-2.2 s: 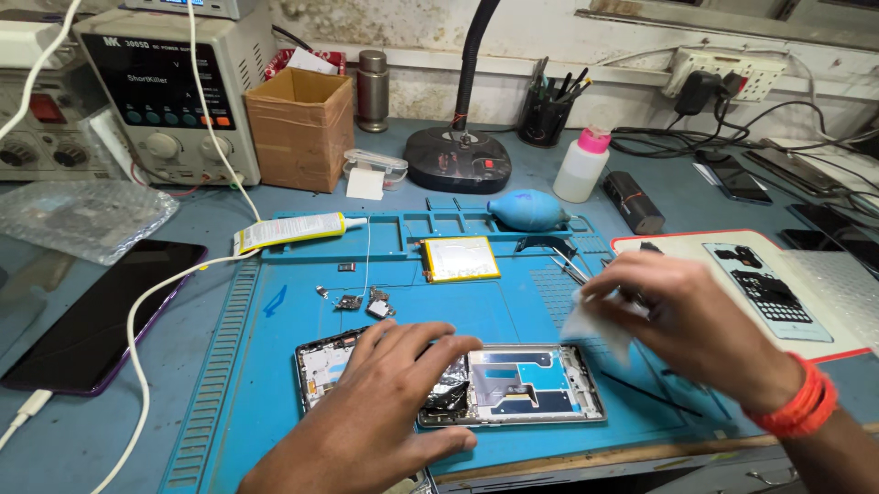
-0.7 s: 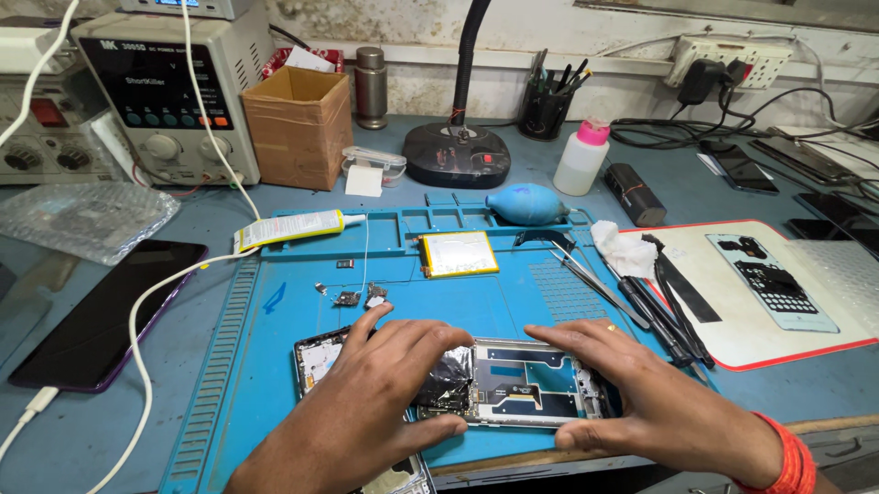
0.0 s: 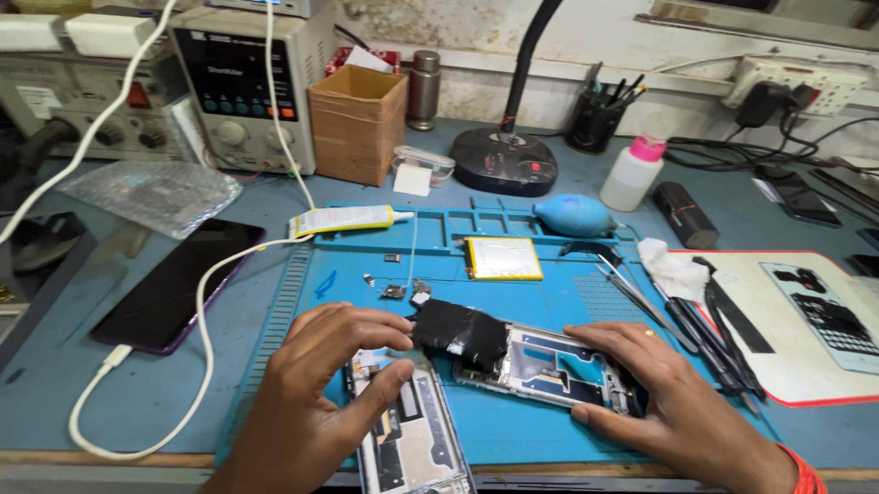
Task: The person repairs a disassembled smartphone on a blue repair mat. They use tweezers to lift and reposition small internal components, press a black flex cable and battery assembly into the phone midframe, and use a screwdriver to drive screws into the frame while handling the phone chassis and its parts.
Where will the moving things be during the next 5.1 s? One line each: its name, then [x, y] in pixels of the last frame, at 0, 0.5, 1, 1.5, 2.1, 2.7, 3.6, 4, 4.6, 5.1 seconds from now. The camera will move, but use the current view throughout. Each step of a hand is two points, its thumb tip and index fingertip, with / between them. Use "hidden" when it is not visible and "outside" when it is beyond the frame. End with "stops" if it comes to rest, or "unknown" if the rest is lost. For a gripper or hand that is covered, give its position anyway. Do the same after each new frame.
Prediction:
phone frame with black film flap: [538, 366] [540, 366] [543, 367] [553, 358] [559, 362] [551, 349] [500, 319] stops
silver phone chassis with components: [405, 425] [405, 425] [405, 425] [405, 425] [405, 425] [405, 425] [398, 398] [395, 382] [410, 372] [410, 372]
black precision screwdriver: [707, 349] [707, 349] [707, 349] [707, 349] [707, 349] [707, 349] [697, 335] [785, 266] [484, 360] [462, 363]
left hand: [409, 370]/[399, 345] [423, 385]/[412, 356] [429, 387]/[416, 359] [429, 386]/[417, 356] [411, 393]/[404, 359] [406, 393]/[401, 360] [371, 452]/[380, 439] [385, 453]/[386, 443] [446, 469]/[431, 428] [444, 474]/[431, 434]
right hand: [581, 416]/[571, 339] [584, 409]/[579, 330] [584, 407]/[580, 327] [590, 400]/[590, 325] [625, 343]/[604, 316] [547, 407]/[565, 341] [713, 350]/[738, 351] [822, 266]/[814, 260] [501, 342]/[493, 271] [480, 347]/[464, 281]

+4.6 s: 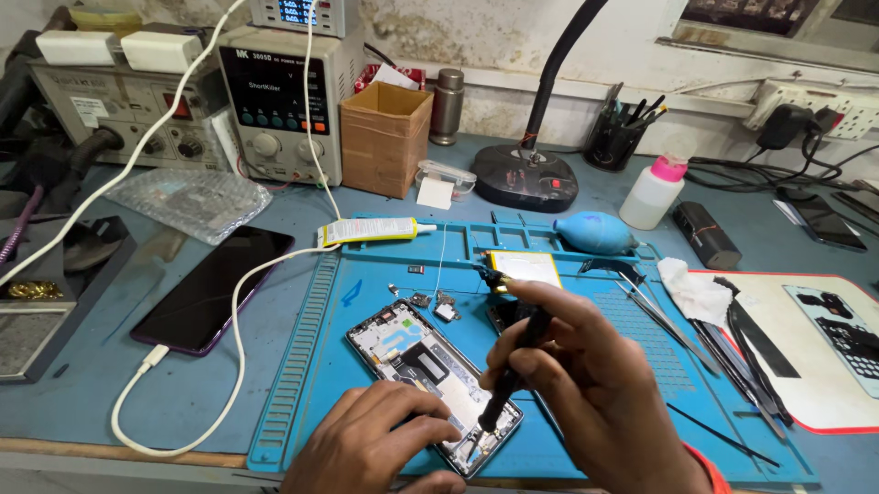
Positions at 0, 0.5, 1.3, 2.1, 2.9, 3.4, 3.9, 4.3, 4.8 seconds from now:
black precision screwdriver: [511, 373] [492, 374] [486, 377] [464, 404] [470, 409] [470, 382] [472, 402] [473, 398] [477, 391]
right hand: [522, 356]/[516, 286] [502, 360]/[488, 295] [490, 369]/[472, 304] [466, 432]/[433, 353] [476, 431]/[434, 354] [456, 419]/[437, 328] [468, 423]/[440, 344] [474, 423]/[444, 336] [477, 423]/[449, 332]

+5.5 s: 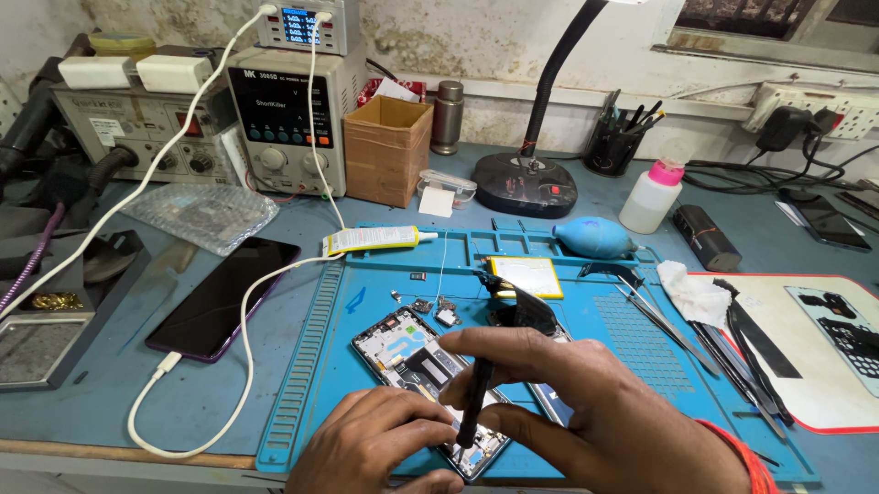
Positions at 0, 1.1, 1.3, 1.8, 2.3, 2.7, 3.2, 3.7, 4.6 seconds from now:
silver phone chassis with components: [431, 386] [432, 386] [433, 386] [453, 406] [453, 406] [436, 388] stops
black precision screwdriver: [475, 398] [486, 379] [490, 378] [607, 284] [592, 365] [585, 448] [589, 451] [582, 437] [583, 438]
left hand: [456, 481]/[443, 442] [460, 474]/[445, 443] [455, 460]/[438, 448] [484, 357]/[473, 354] [472, 366]/[465, 355] [452, 482]/[451, 449] [448, 477]/[443, 451] [443, 486]/[450, 467] [445, 480]/[449, 463]
right hand: [478, 433]/[444, 341] [488, 413]/[471, 305] [498, 405]/[489, 298] [604, 305]/[655, 206] [584, 388]/[643, 315] [586, 450]/[640, 407] [590, 446]/[623, 405] [590, 438]/[610, 400] [588, 436]/[613, 406]

